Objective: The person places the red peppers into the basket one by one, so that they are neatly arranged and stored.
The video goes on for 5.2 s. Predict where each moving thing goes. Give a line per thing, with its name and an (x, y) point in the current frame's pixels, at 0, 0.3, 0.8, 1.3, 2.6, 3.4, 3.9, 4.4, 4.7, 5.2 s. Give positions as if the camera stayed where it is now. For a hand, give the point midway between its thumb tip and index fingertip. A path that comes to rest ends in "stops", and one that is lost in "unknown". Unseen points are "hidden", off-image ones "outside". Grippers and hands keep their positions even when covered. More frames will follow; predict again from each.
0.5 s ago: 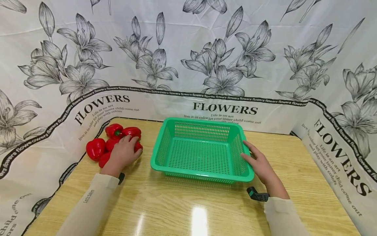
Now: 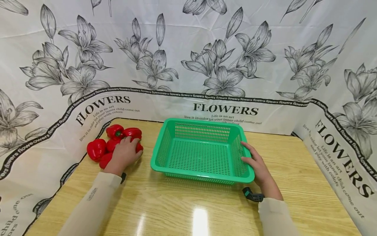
red bell pepper: (135, 149) (135, 149) (136, 149) (136, 148) (138, 138) (146, 138) (150, 139) (158, 141) (162, 143) (169, 147)
left hand: (147, 145) (147, 145) (147, 147) (145, 145) (146, 137) (153, 133) (158, 135) (166, 137) (171, 140) (177, 144)

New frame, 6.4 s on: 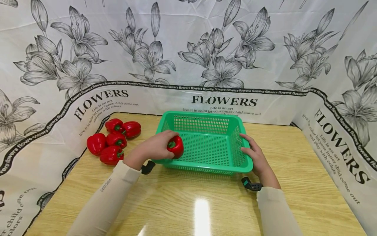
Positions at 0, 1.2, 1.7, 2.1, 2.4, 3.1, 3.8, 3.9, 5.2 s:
left hand: (182, 144) (184, 143) (185, 143) (188, 145) (187, 147) (186, 150) (185, 151) (185, 151) (183, 136)

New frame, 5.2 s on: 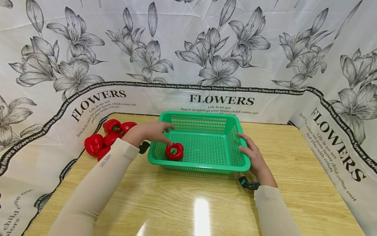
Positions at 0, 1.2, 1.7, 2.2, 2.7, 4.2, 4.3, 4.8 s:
red bell pepper: (106, 155) (106, 155) (106, 155) (106, 155) (106, 155) (106, 155) (111, 158) (114, 158)
left hand: (180, 136) (156, 131) (148, 139) (143, 143) (137, 148) (125, 156) (125, 156) (127, 158)

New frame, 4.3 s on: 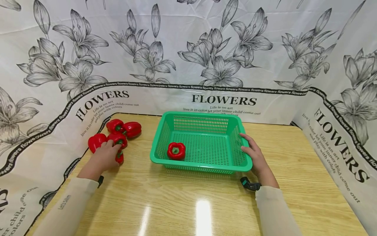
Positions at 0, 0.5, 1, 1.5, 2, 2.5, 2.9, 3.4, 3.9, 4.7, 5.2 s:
red bell pepper: (115, 156) (117, 157) (120, 153) (124, 145) (130, 138) (134, 134) (140, 130) (148, 127) (158, 124) (171, 124) (176, 124)
left hand: (127, 156) (130, 158) (132, 153) (134, 144) (139, 138) (144, 133) (150, 129) (158, 125) (167, 123) (179, 123) (184, 124)

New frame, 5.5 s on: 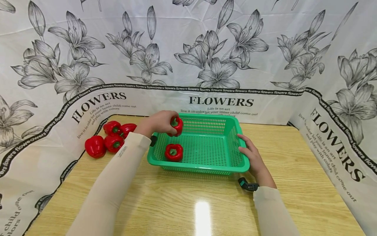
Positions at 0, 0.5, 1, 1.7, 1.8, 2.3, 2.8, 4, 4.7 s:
left hand: (183, 126) (185, 127) (185, 130) (185, 133) (185, 133) (185, 131) (186, 127) (179, 120) (162, 122)

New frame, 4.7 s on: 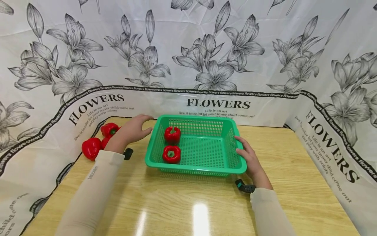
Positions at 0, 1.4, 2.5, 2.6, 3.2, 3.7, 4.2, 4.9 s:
red bell pepper: (108, 144) (108, 144) (108, 144) (108, 144) (114, 147) (114, 147) (115, 147) (120, 147)
left hand: (159, 124) (135, 141) (128, 145) (127, 146) (124, 144) (124, 143) (128, 145) (134, 146)

